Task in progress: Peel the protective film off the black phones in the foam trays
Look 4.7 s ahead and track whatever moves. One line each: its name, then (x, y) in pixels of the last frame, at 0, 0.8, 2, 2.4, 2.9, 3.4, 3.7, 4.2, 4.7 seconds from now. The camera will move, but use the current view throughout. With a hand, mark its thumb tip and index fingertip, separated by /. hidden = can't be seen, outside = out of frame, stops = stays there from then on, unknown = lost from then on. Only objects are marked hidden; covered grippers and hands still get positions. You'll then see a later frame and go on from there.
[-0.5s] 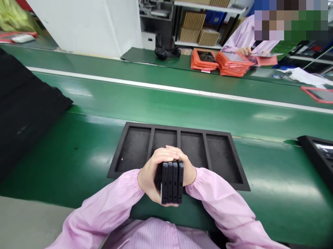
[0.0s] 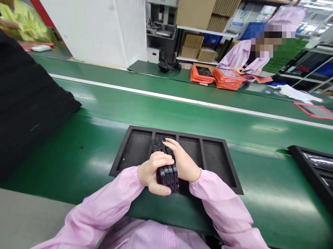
stack of four black phones: (166, 166) (173, 170) (167, 155) stops
left hand: (173, 197)/(172, 173) (177, 211)/(183, 216) (167, 131)/(173, 131) (164, 132)/(169, 129) (162, 129)/(164, 130) (161, 129)/(166, 130) (162, 131)/(167, 130) (161, 130)/(166, 131) (156, 128)/(162, 130)
right hand: (165, 165)/(165, 144) (168, 153)/(163, 147) (164, 152)/(177, 129) (163, 148)/(170, 129) (164, 140)/(167, 129) (173, 136)/(169, 129) (173, 136)/(170, 130) (166, 148)/(172, 131) (168, 147)/(173, 132)

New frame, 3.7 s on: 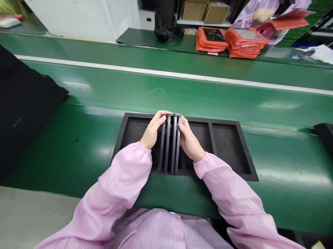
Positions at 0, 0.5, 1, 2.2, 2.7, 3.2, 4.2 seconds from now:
left hand: (164, 116)/(171, 115) (163, 116)/(170, 116) (157, 113)/(165, 116) (168, 125)/(177, 119) (160, 118)/(173, 117) unknown
right hand: (178, 122)/(174, 115) (170, 137)/(177, 116) (173, 137)/(179, 117) (176, 125)/(178, 116) (175, 126)/(178, 116) (169, 130)/(174, 113) (179, 130)/(175, 115)

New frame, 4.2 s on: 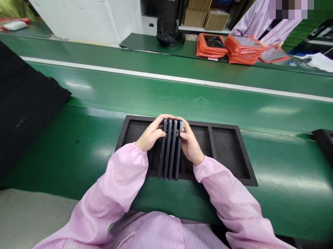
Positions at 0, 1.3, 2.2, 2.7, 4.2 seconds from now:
left hand: (164, 136)/(174, 119) (171, 135)/(174, 121) (170, 142)/(175, 122) (173, 141)/(175, 122) (172, 146)/(176, 121)
right hand: (179, 133)/(175, 119) (173, 133)/(175, 120) (179, 141)/(177, 120) (174, 141)/(177, 120) (173, 146)/(177, 119)

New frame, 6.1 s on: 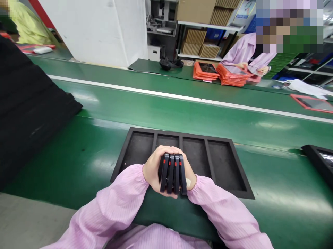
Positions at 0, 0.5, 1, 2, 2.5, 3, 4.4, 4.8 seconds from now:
stack of four black phones: (173, 174) (172, 169) (177, 169) (164, 177) (165, 173) (168, 154) stops
left hand: (179, 201)/(174, 151) (177, 196)/(175, 148) (180, 185)/(177, 153) (161, 163)/(159, 154) (166, 159)/(161, 144) (167, 140)/(160, 122) (161, 132)/(167, 130) (161, 133)/(167, 129)

